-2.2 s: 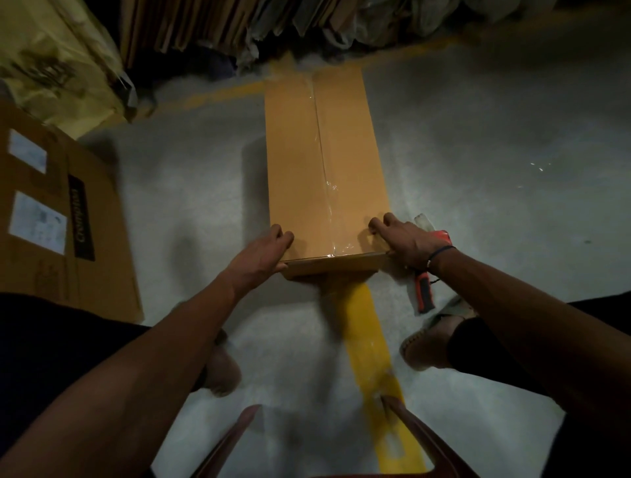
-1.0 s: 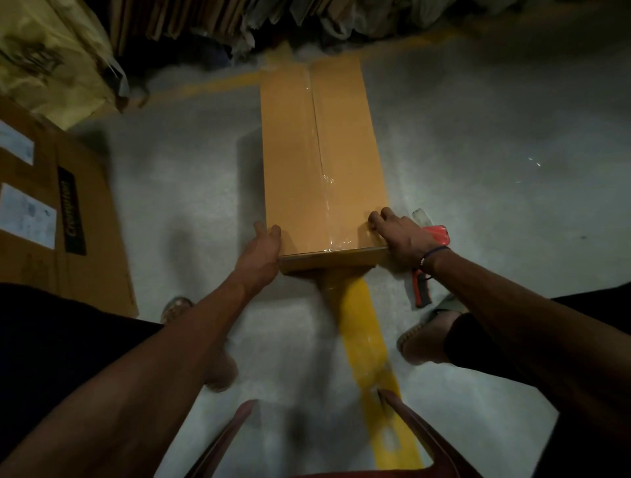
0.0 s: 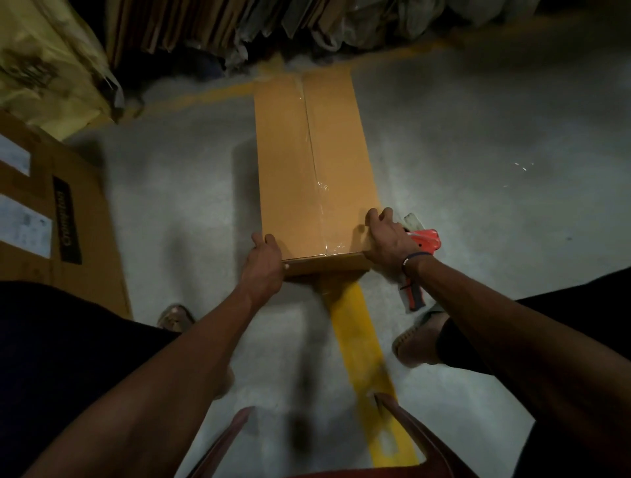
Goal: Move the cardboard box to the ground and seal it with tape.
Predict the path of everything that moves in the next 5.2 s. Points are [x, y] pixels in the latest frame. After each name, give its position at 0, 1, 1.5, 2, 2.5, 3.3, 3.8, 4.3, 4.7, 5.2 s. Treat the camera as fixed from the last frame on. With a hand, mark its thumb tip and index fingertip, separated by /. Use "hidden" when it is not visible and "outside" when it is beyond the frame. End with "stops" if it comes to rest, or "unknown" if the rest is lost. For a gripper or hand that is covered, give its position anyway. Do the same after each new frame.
long brown taped cardboard box: [314, 172] [316, 172] [315, 173] [315, 173] [311, 171] [284, 211] [281, 190] [280, 190] [275, 220] [288, 233]
left hand: [284, 266]/[271, 247] [276, 247]/[264, 253] [291, 249]/[266, 252] [292, 251]/[272, 256] [275, 266]/[264, 260] [243, 206]/[205, 201] [212, 195]/[157, 160] [215, 221]/[162, 194] [229, 270]/[164, 262] [263, 311]/[204, 319]
right hand: [371, 253]/[369, 223] [357, 242]/[385, 234] [348, 238]/[381, 235] [348, 241]/[376, 239] [371, 244]/[382, 240] [327, 258]/[390, 234] [352, 203]/[382, 160] [356, 203]/[385, 185] [321, 251]/[373, 235] [301, 271]/[347, 255]

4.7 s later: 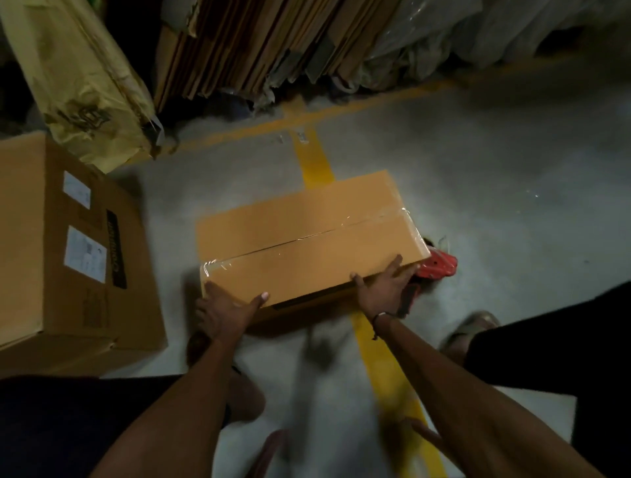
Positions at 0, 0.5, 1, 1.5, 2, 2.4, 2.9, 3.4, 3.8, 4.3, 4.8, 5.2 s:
long brown taped cardboard box: [310, 246] [321, 256] [356, 222] [355, 210] [349, 199] [350, 199] [349, 200] [350, 200] [350, 202] [347, 199] [347, 200] [348, 207]
red tape dispenser with clear tape roll: [434, 267] [434, 267] [434, 267] [434, 267] [434, 267] [434, 267] [434, 267] [434, 267] [434, 267] [449, 244] [457, 236] [487, 219]
left hand: [268, 293]/[208, 286] [300, 332]/[244, 340] [355, 306]/[349, 310] [332, 279]/[332, 257] [358, 273]/[356, 250] [369, 279]/[359, 272] [359, 302]/[354, 269] [357, 294]/[351, 260] [372, 282]/[365, 275] [395, 264]/[390, 260] [396, 264]/[390, 262] [385, 267]/[375, 271]
right hand: [352, 275]/[400, 259] [333, 294]/[374, 278] [376, 271]/[399, 258] [385, 271]/[400, 254] [387, 254]/[402, 237] [384, 255]/[403, 246] [366, 267]/[415, 247] [364, 266]/[416, 247] [406, 265]/[420, 262] [427, 249]/[439, 263] [458, 241]/[427, 268] [486, 213]/[471, 244]

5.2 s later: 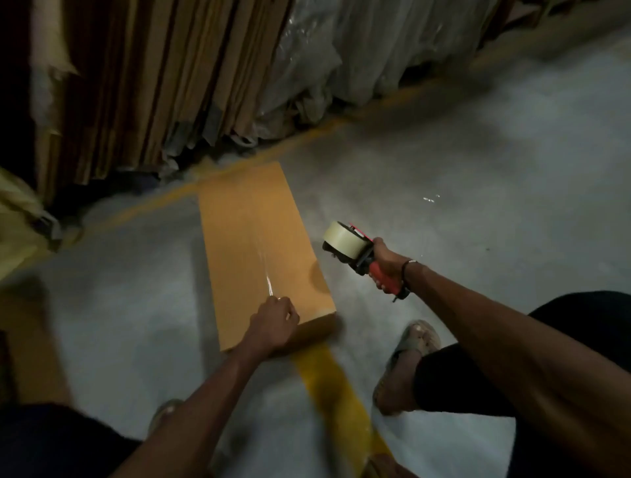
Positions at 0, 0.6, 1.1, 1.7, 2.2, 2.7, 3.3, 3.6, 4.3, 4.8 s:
red tape dispenser with clear tape roll: [357, 252] [254, 320] [258, 292] [248, 304] [274, 311] [299, 298] [290, 291] [273, 288] [289, 301] [291, 305]
left hand: [298, 313]/[292, 319] [222, 324]/[242, 331] [223, 334]/[234, 325] [216, 343]/[218, 329] [213, 347]/[211, 358] [195, 348]/[204, 359] [258, 316]/[284, 342] [240, 330]/[243, 328] [213, 334]/[213, 341] [215, 338]/[216, 347]
right hand: [376, 239]/[369, 270] [298, 268]/[304, 339] [297, 262]/[305, 319] [281, 272]/[296, 326] [295, 278]/[325, 317] [321, 273]/[343, 312] [312, 268]/[330, 309] [294, 262]/[314, 304] [310, 273]/[333, 311] [311, 278]/[342, 311]

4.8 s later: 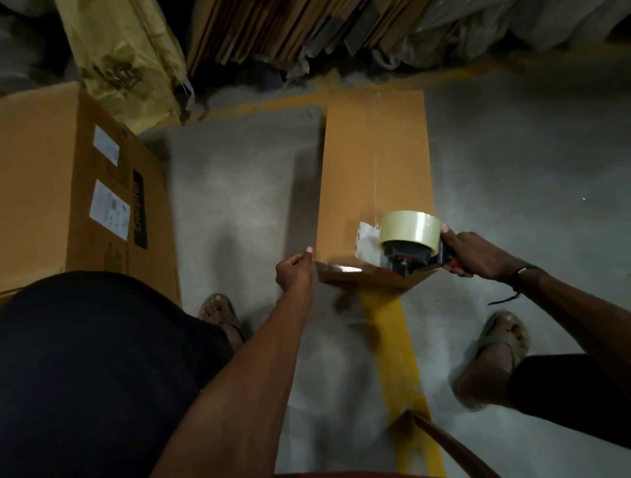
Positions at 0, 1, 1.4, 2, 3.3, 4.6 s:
long brown taped cardboard box: [377, 187] [377, 187] [377, 187] [378, 184] [390, 181] [390, 181]
red tape dispenser with clear tape roll: [409, 244] [401, 249] [403, 252] [464, 248] [476, 246] [476, 251]
left hand: [312, 248]/[309, 256] [321, 243]/[315, 251] [338, 249]/[319, 255] [343, 251]/[334, 241] [500, 222]/[444, 232] [510, 234]/[438, 230]
right hand: [441, 224]/[455, 271] [434, 231]/[448, 270] [433, 234]/[451, 267] [495, 230]/[501, 266] [497, 229]/[502, 269] [497, 231]/[499, 272]

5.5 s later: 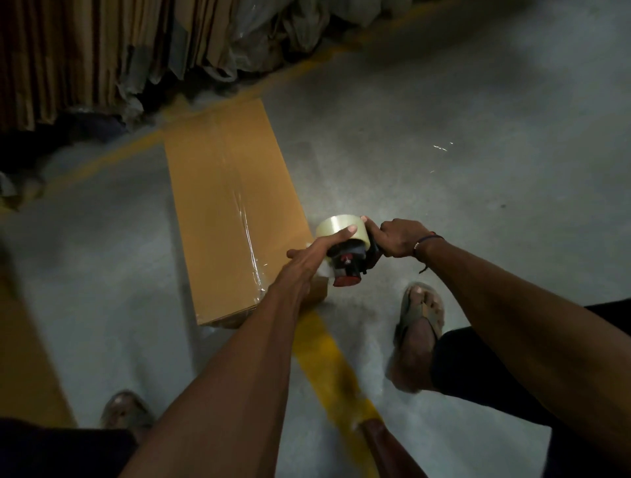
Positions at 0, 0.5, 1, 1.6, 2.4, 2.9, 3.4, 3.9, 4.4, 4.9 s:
red tape dispenser with clear tape roll: [346, 248] [341, 251] [349, 245] [356, 242] [355, 261] stops
left hand: [359, 229]/[316, 246] [347, 240]/[329, 248] [348, 236]/[312, 251] [313, 263]/[305, 275] [308, 273]/[294, 272] [305, 275]/[289, 277] [292, 293]/[286, 290] [273, 306]/[280, 287] [213, 327]/[212, 297] [198, 335]/[198, 302]
right hand: [360, 222]/[384, 253] [358, 227]/[385, 253] [370, 222]/[398, 247] [368, 269]/[375, 272] [330, 258]/[331, 274] [322, 271]/[321, 280] [297, 283]/[299, 278] [310, 285]/[303, 272] [309, 283]/[293, 270] [305, 286]/[295, 265]

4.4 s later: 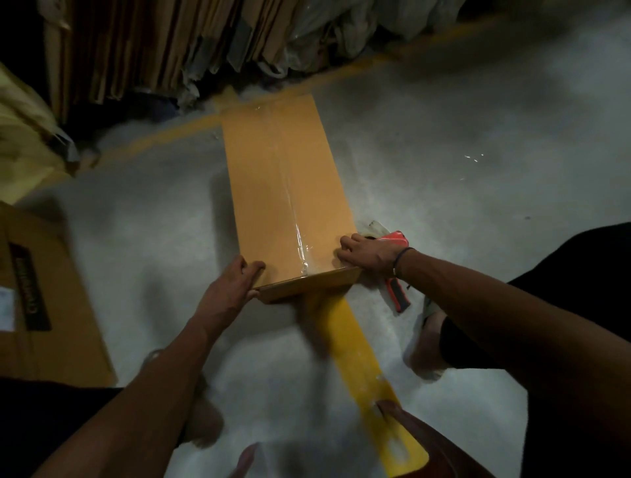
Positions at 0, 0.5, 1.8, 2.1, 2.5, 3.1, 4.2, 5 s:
left hand: [260, 293]/[261, 266] [246, 299]/[250, 268] [295, 272]/[236, 265] [302, 270]/[237, 263] [272, 275]/[242, 272] [298, 239]/[241, 247] [305, 261]/[233, 247] [280, 240]/[240, 246]
right hand: [351, 262]/[335, 249] [346, 265]/[337, 246] [324, 269]/[341, 246] [314, 263]/[363, 239] [334, 260]/[358, 242] [310, 236]/[352, 217] [309, 249]/[350, 219] [319, 226]/[353, 217]

